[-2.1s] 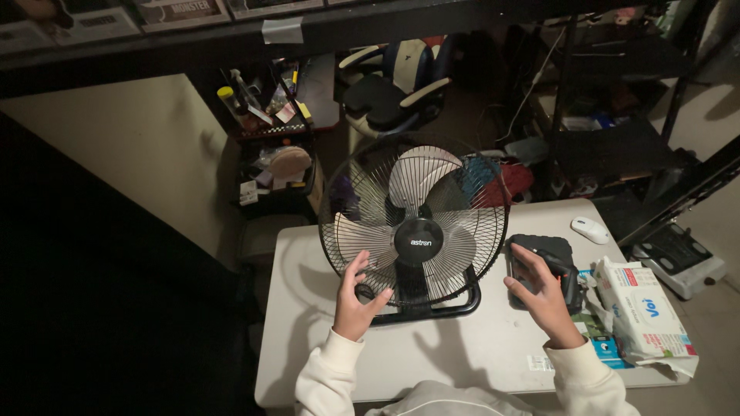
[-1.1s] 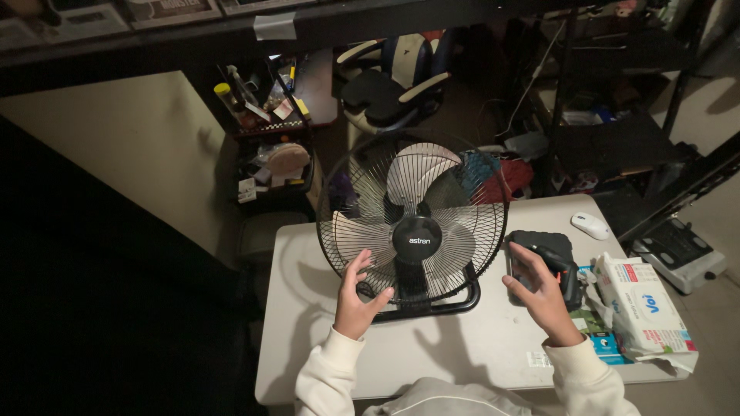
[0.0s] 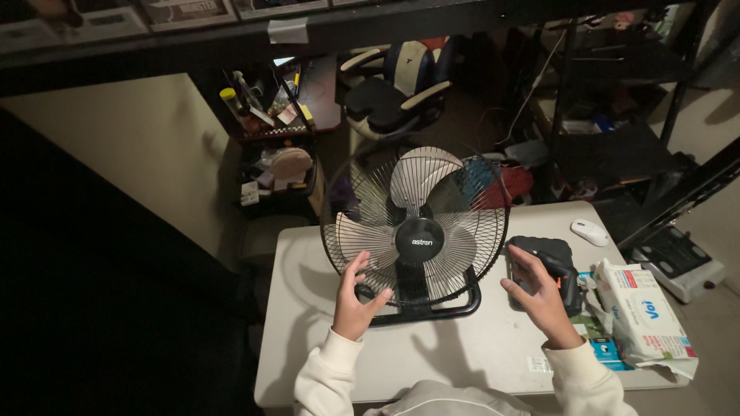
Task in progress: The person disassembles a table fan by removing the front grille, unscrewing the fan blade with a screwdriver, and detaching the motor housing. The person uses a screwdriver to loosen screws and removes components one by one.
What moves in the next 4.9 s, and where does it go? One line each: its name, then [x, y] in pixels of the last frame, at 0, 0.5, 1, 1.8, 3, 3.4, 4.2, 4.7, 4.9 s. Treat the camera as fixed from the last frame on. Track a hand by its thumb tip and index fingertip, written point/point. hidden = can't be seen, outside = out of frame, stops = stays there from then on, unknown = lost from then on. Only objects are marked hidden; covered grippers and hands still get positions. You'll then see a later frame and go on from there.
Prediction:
black table fan with silver blades: [415, 226] [415, 226] [415, 226] [438, 221] [421, 210] [407, 223] [412, 217] [424, 218] [420, 217]
round wire front grille: [420, 239] [420, 239] [420, 239] [443, 238] [424, 232] [415, 243] [426, 232] [418, 227] [420, 222]
left hand: [389, 292]/[364, 252] [389, 291]/[365, 252] [389, 287]/[362, 247] [378, 226]/[336, 204] [348, 221]/[332, 198] [307, 236]/[320, 229] [316, 256]/[328, 250] [378, 218]/[355, 185] [450, 211]/[442, 164]
right hand: [504, 282]/[511, 249] [503, 282]/[511, 248] [503, 278]/[509, 245] [507, 199]/[513, 167] [500, 211]/[515, 179] [479, 199]/[501, 164] [490, 186]/[505, 159] [539, 211]/[520, 207] [512, 229]/[511, 208]

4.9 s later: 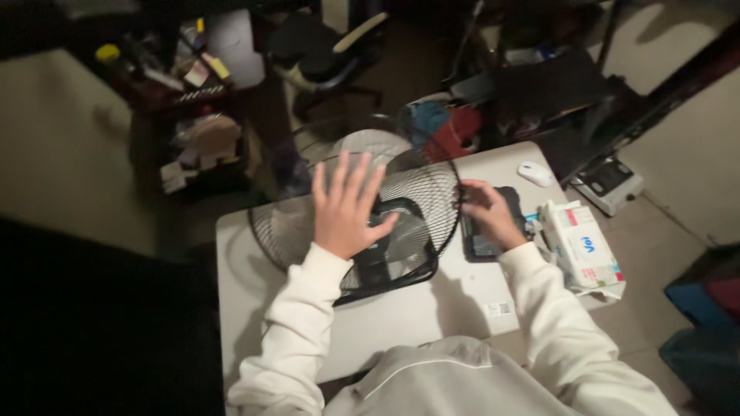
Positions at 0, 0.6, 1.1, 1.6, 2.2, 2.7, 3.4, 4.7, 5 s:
black table fan with silver blades: [364, 220] [361, 209] [352, 211] stops
round wire front grille: [361, 237] [365, 222] [354, 230] [354, 230] [354, 230] [354, 230] [354, 230] [352, 235] [346, 236]
left hand: [395, 213]/[379, 164] [456, 204]/[449, 153] [454, 203]/[443, 154] [417, 220]/[423, 186] [391, 308]/[392, 299] [366, 287]/[378, 288] [367, 285]/[382, 288] [332, 299]/[361, 286] [302, 295]/[317, 281]
right hand: [465, 209]/[463, 185] [454, 223]/[463, 196] [451, 223]/[461, 198] [437, 253]/[431, 246] [413, 280]/[411, 284] [414, 278]/[410, 279] [406, 291]/[414, 290] [418, 286]/[415, 282] [422, 282]/[422, 288]

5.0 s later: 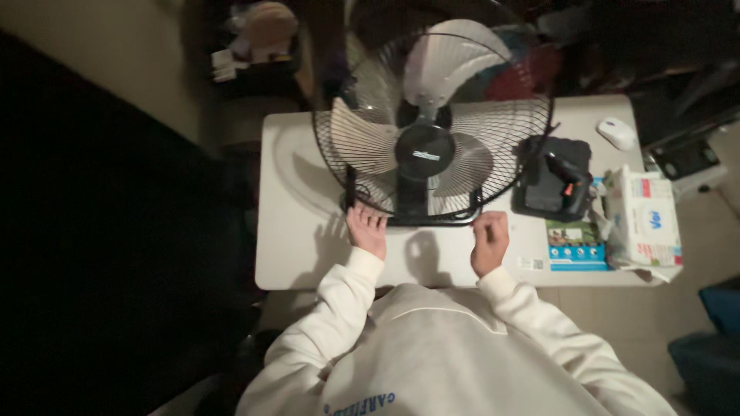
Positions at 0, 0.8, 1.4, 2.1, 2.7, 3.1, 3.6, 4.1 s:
round wire front grille: [424, 150] [429, 159] [434, 161] [437, 161] [439, 157] [448, 153] [444, 219] [332, 255]
left hand: [348, 210]/[363, 200] [333, 186]/[352, 189] [333, 185]/[352, 194] [340, 186]/[337, 178] [341, 189]/[334, 182] [344, 186]/[336, 180] [320, 203]/[327, 198] [239, 227]/[253, 239]
right hand: [476, 221]/[475, 227] [392, 209]/[384, 197] [400, 209]/[391, 199] [540, 166]/[554, 148] [553, 157]/[547, 146] [566, 159]/[563, 143] [571, 188]/[559, 178] [443, 224]/[436, 237]

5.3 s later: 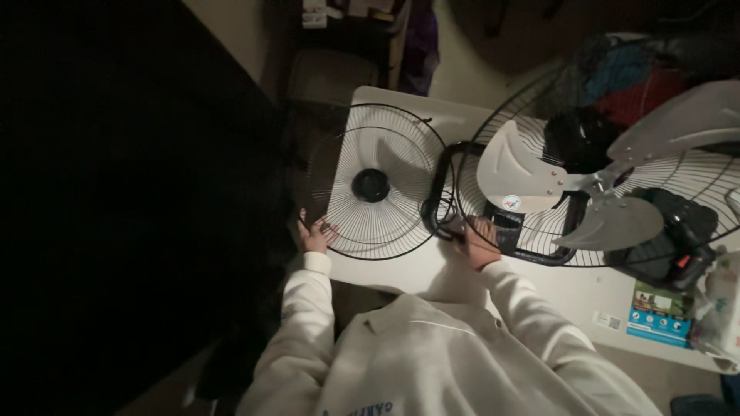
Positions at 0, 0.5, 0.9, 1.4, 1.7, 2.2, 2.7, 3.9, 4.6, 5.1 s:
black table fan with silver blades: [590, 184] [607, 201] [631, 217] [621, 208] [608, 205] [645, 215] [634, 205] [618, 203] stops
round wire front grille: [371, 185] [375, 181] [383, 178] stops
black cordless screwdriver: [693, 251] [693, 251] [693, 251] [693, 251] [693, 251] [693, 273] [719, 271] [640, 334] [656, 327] [676, 335]
black plastic tool case: [663, 237] [663, 237] [663, 237] [663, 237] [663, 237] [663, 237] [663, 237] [689, 265] [663, 262] [674, 258]
left hand: [317, 218]/[303, 205] [321, 213]/[301, 205] [331, 208]/[303, 195] [346, 211]/[312, 195] [400, 212]/[386, 184] [630, 241]/[637, 204] [657, 230]/[670, 205] [664, 292]/[677, 269] [629, 300]/[650, 272] [635, 278]/[625, 270]
right hand: [453, 243]/[456, 222] [457, 250]/[466, 237] [482, 255]/[489, 239] [523, 262]/[530, 253] [604, 286]/[602, 282] outside outside [674, 369]/[682, 357] [699, 342]/[718, 331] [676, 309]/[693, 282]

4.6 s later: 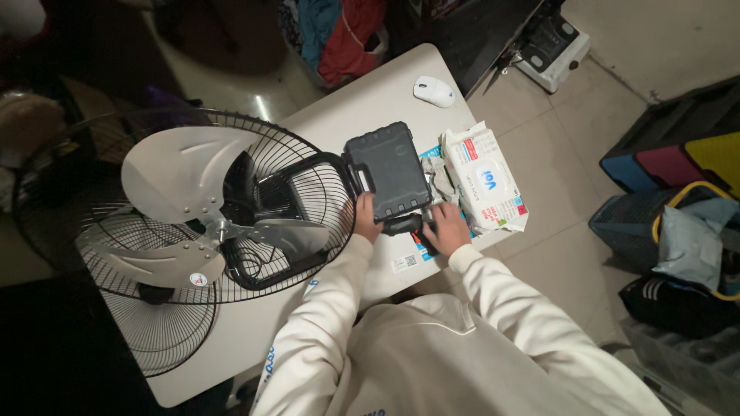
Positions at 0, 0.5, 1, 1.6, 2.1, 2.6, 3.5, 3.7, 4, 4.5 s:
black plastic tool case: [387, 171] [383, 168] [390, 165] [396, 167] [403, 160] [416, 153] stops
orange-handled screwdriver: hidden hidden hidden hidden [402, 191] [402, 191] [401, 193] [399, 200] [407, 218] [413, 189]
left hand: [382, 224]/[374, 194] [369, 207]/[364, 204] [370, 203]/[365, 204] [372, 210]/[364, 204] [370, 204]/[367, 200] [398, 188]/[396, 196] [400, 185]/[397, 198] [397, 188]/[394, 198] [405, 206]/[402, 213] [405, 224]/[408, 213]
right hand: [424, 226]/[430, 206] [388, 219]/[379, 192] [380, 218]/[367, 193] [391, 218]/[378, 187] [461, 185]/[458, 160] [488, 174]/[500, 153] [489, 195]/[493, 187] [488, 197]/[491, 189] [442, 200]/[443, 189] [411, 199]/[400, 191]

